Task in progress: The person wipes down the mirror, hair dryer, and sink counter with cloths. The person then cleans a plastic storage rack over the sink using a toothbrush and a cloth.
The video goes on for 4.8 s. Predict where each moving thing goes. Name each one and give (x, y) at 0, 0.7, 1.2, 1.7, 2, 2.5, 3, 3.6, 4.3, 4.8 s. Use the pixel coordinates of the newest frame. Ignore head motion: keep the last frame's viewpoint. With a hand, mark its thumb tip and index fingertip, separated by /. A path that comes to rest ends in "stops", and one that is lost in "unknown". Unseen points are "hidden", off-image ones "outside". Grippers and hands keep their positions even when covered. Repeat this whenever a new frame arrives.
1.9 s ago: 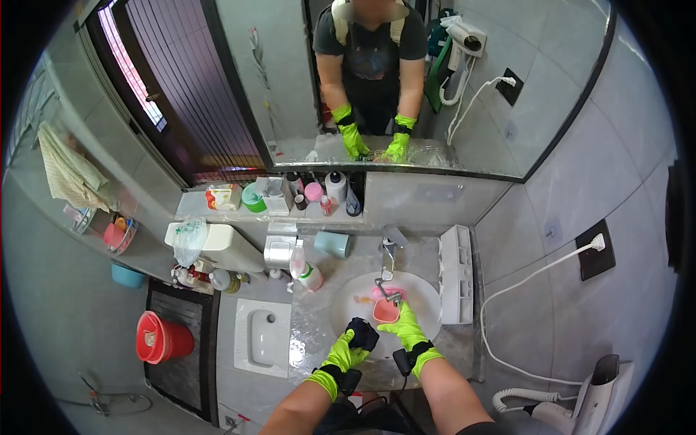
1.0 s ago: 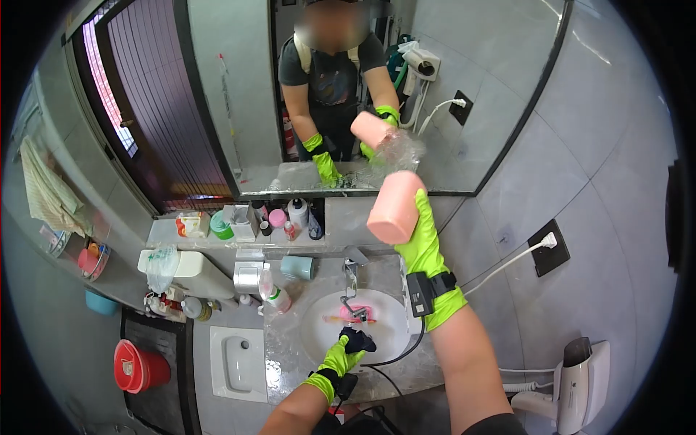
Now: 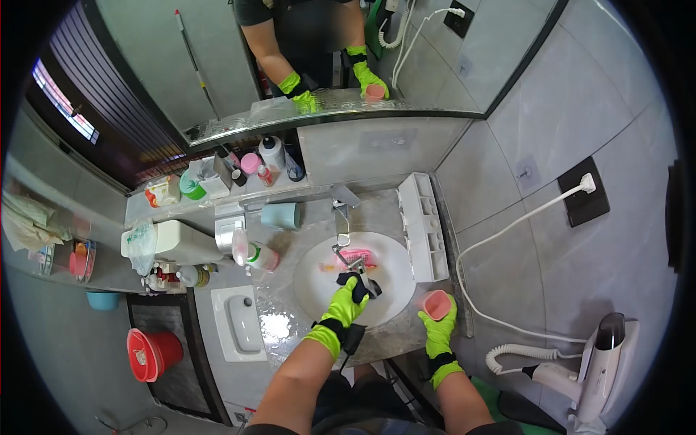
dark navy cloth: (359, 286) (355, 289) (356, 281) (366, 293) (341, 300) (341, 294) (368, 294) (352, 343) (387, 302) (406, 277)
left hand: (353, 280)/(354, 281) (349, 285)/(357, 281) (349, 269)/(364, 273) (357, 273)/(366, 275) (314, 280)/(340, 284) (343, 278)/(364, 273) (349, 275)/(374, 267) (364, 340)/(382, 307) (384, 306)/(384, 286) (395, 262)/(393, 248)
right hand: (417, 315)/(445, 294) (381, 293)/(372, 293) (348, 282)/(364, 269) (342, 224)/(348, 199) (341, 243)/(352, 209) (326, 301)/(322, 285) (392, 260)/(378, 274) (340, 326)/(318, 309) (339, 282)/(330, 280) (433, 311)/(426, 287)

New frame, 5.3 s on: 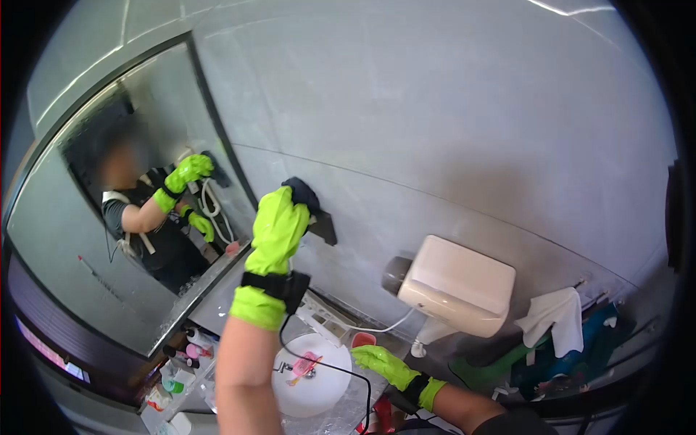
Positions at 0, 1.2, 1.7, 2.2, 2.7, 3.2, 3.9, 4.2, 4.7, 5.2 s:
dark navy cloth: (302, 196) (432, 250) (523, 286) (475, 256) (411, 399) (363, 375) (375, 369) (368, 373) stops
white wiping cloth: (552, 319) (552, 319) (552, 319) (552, 319) (552, 319) (552, 319) (570, 308) (509, 387) (291, 353) (264, 421)
left hand: (303, 207)/(306, 203) (438, 272)/(448, 234) (516, 336)/(544, 299) (468, 298)/(473, 267) (427, 420)/(419, 383) (362, 371)/(357, 379) (372, 367)/(363, 361) (394, 399)/(385, 374) (261, 369)/(272, 365) (253, 400)/(264, 390)
right hand: (361, 359)/(353, 354) (465, 338)/(496, 313) (463, 341)/(484, 310) (472, 335)/(498, 310) (463, 354)/(482, 333) (482, 392)/(510, 356) (543, 360)/(574, 325) (513, 374)/(520, 339) (347, 370)/(339, 360) (257, 410)/(244, 381)

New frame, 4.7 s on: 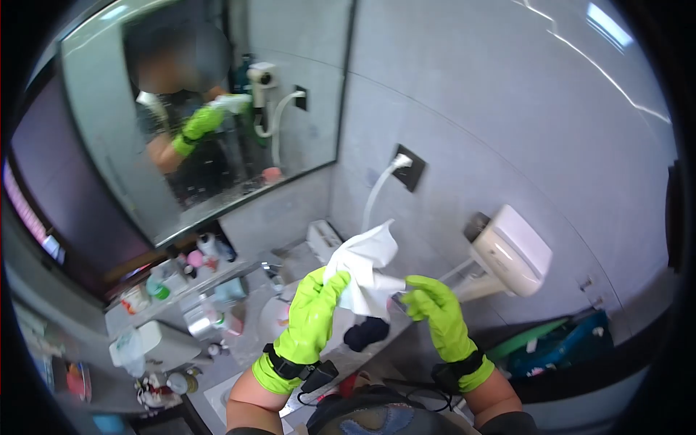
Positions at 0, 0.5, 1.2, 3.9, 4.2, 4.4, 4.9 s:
white wiping cloth: (365, 270) (295, 344) (222, 237) hidden (317, 38) (187, 86) (268, 67)
left hand: (341, 275)/(351, 275) (304, 313)/(310, 307) (206, 268)/(182, 256) unknown
right hand: (421, 294)/(409, 287) (299, 327)/(288, 293) (246, 202)/(227, 200) unknown

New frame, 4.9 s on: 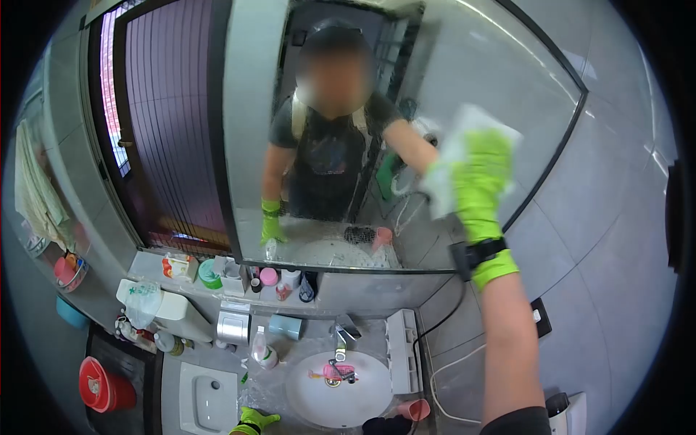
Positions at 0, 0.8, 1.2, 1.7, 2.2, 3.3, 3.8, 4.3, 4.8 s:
white wiping cloth: (473, 152) (423, 237) (309, 242) (418, 269) (400, 258) (398, 393) (394, 420) outside outside
left hand: (278, 420)/(254, 405) (280, 420)/(243, 407) (279, 421)/(245, 408) (281, 420)/(240, 406) (282, 420)/(240, 405) (275, 416)/(252, 403) stops
right hand: (462, 173)/(475, 149) (412, 244)/(418, 229) (303, 265)/(297, 242) (404, 274)/(421, 260) (412, 258)/(411, 250) (409, 392)/(412, 384) (402, 423)/(410, 414) outside outside

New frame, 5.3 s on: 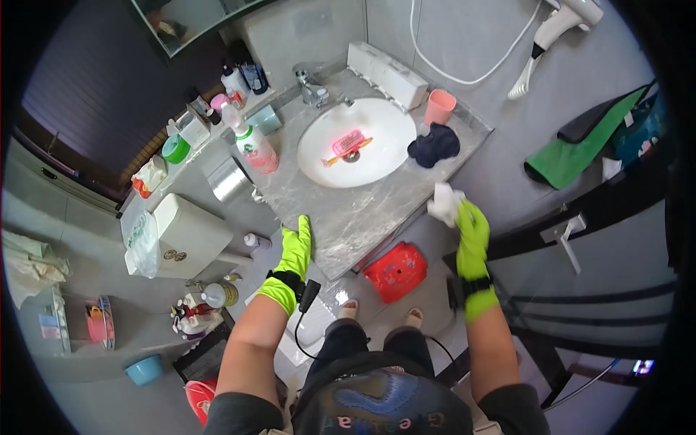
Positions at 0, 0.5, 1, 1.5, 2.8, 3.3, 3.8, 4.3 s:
pink plastic cup: (439, 109) (439, 109) (439, 109) (439, 109) (436, 109) (358, 175) (346, 215) (351, 190)
white wiping cloth: (445, 204) (351, 271) (332, 256) (430, 181) hidden (466, 129) stops
left hand: (306, 219)/(290, 225) (308, 228)/(301, 240) (308, 231)/(301, 238) (308, 234)/(301, 245) (306, 220)/(274, 208) (357, 160)/(331, 150) (335, 171)/(325, 179) (359, 155)/(334, 152)
right hand: (458, 214)/(458, 206) (351, 276)/(358, 270) (342, 267)/(334, 260) (428, 178)/(433, 179) (432, 117)/(440, 109) (356, 139)/(358, 151) (333, 173)/(325, 169) (390, 113)/(386, 111)

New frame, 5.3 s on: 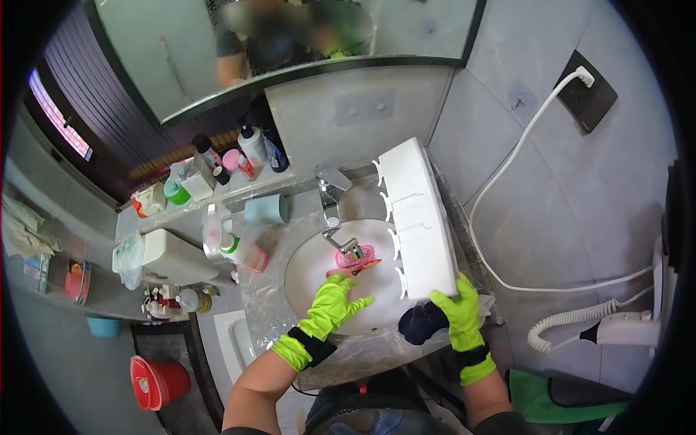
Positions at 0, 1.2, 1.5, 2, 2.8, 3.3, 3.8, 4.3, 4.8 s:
white plastic storage rack: (418, 220) (340, 284) (316, 307) (295, 318) (299, 336) (307, 331) (307, 329) (299, 317) (274, 304)
pink scrub brush: (355, 257) (355, 257) (355, 257) (355, 257) (354, 255) (292, 297) (327, 275) (325, 283) (321, 298)
left hand: (365, 301)/(355, 283) (317, 319)/(302, 285) (287, 322)/(287, 302) (274, 320)/(268, 309) (289, 323)/(289, 309) (294, 312)/(300, 308) (293, 320)/(294, 313) (303, 317)/(300, 299) (301, 361)/(290, 318)
right hand: (430, 294)/(442, 278) (416, 301)/(388, 298) (369, 340)/(366, 319) (370, 296)/(364, 283) (357, 272)/(353, 250) (298, 306)/(283, 289) (324, 288)/(320, 260) (291, 287)/(293, 263) (291, 326)/(281, 267)

